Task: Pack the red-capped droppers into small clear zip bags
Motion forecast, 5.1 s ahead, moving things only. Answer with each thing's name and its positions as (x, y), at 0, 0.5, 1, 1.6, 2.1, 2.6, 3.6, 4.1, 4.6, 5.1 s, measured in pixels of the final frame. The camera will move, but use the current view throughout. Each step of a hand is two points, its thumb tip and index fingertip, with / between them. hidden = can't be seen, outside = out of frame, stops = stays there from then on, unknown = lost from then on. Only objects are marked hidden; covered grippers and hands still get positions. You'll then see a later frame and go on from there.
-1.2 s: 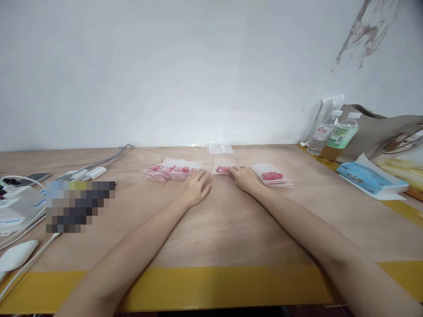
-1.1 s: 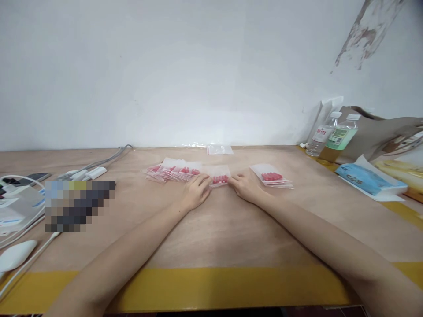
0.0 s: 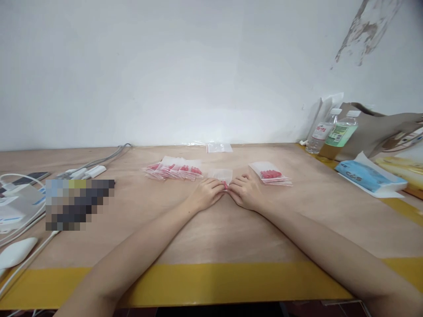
zip bag of red-capped droppers: (220, 179) (219, 180) (220, 180) (222, 181) (237, 172) (262, 169) stops
zip bag of red-capped droppers: (192, 166) (192, 166) (192, 166) (192, 166) (193, 167) (207, 168) (219, 177) stops
left hand: (223, 191)/(225, 189) (224, 191)/(225, 192) (217, 191)/(218, 192) (212, 189)/(208, 192) (197, 178)/(199, 169) (211, 180)/(214, 181) (216, 188)/(219, 183) (225, 186)/(227, 186) (227, 186)/(227, 188) (218, 186)/(217, 187)
right hand: (229, 190)/(228, 191) (229, 190)/(228, 191) (238, 188)/(235, 190) (240, 188)/(238, 189) (250, 171)/(242, 172) (263, 182)/(262, 174) (230, 187)/(226, 186) (231, 183)/(230, 185) (231, 184)/(228, 185) (234, 184)/(232, 186)

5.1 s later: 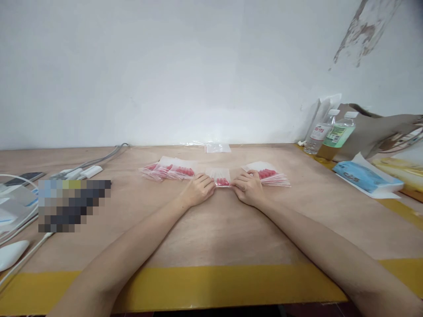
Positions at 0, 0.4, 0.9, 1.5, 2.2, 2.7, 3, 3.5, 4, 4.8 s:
zip bag of red-capped droppers: (221, 178) (232, 174) (228, 171) (259, 167) stops
zip bag of red-capped droppers: (184, 167) (184, 167) (186, 167) (217, 176) (215, 175) (216, 176) (216, 176) (216, 175) (216, 175) (215, 178)
left hand: (216, 186)/(216, 188) (181, 185)/(182, 187) (196, 179)/(196, 171) (220, 189)/(222, 178) (210, 191)/(215, 181) (211, 188)/(215, 188) (216, 188)/(218, 187) (221, 186)/(221, 187) (221, 185)/(221, 187) (205, 186)/(200, 190)
right hand: (233, 184)/(231, 186) (254, 176)/(252, 178) (246, 174)/(239, 173) (279, 169)/(276, 165) (227, 184)/(227, 187) (229, 184)/(228, 186) (228, 184)/(228, 186) (226, 185)/(225, 185) (226, 183)/(225, 185) (230, 183)/(231, 187)

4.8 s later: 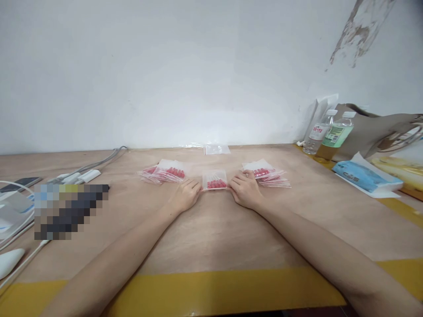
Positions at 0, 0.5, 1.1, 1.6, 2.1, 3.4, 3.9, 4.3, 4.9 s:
zip bag of red-capped droppers: (215, 180) (215, 179) (240, 169) (239, 168) (239, 168) (239, 168) (239, 168) (239, 168) hidden
zip bag of red-capped droppers: (172, 168) (172, 168) (179, 171) (208, 176) (211, 178) (210, 180) (211, 179) (213, 179) (249, 167)
zip bag of red-capped droppers: hidden hidden hidden (168, 170) (168, 170) (168, 170) (168, 170) (168, 170) (189, 177)
left hand: (204, 188)/(200, 192) (206, 192)/(205, 188) (189, 184)/(186, 175) (208, 188)/(212, 182) (207, 189)/(212, 186) (209, 187)/(208, 190) (202, 187)/(198, 190) (204, 191)/(201, 183) (200, 188)/(196, 179)
right hand: (230, 185)/(231, 189) (228, 182)/(223, 185) (248, 174)/(251, 175) (226, 185)/(223, 184) (226, 189)/(220, 187) (225, 186)/(224, 188) (228, 185)/(227, 188) (226, 181)/(224, 185) (255, 177)/(256, 172)

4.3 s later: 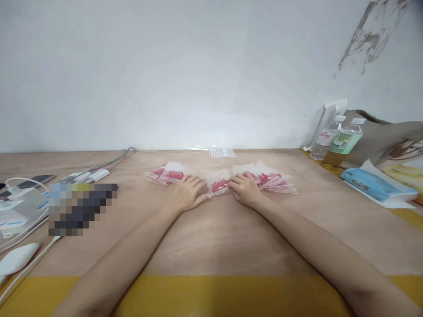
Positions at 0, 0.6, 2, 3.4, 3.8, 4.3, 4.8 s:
zip bag of red-capped droppers: (219, 181) (255, 171) (254, 169) (254, 169) (254, 169) (254, 169) hidden
zip bag of red-capped droppers: (174, 172) (195, 179) (214, 182) (215, 184) (215, 184) (230, 177) (246, 173)
left hand: (209, 193)/(206, 186) (205, 190)/(202, 181) (213, 197)/(216, 187) (205, 195)/(203, 197) (203, 193)/(199, 197) (178, 174)/(178, 167) (175, 171)/(177, 169)
right hand: (232, 184)/(230, 188) (261, 181)/(262, 176) (230, 190)/(228, 192) (228, 192)/(228, 194) (230, 190)/(230, 193) (237, 176)/(233, 179) (252, 179)/(249, 174)

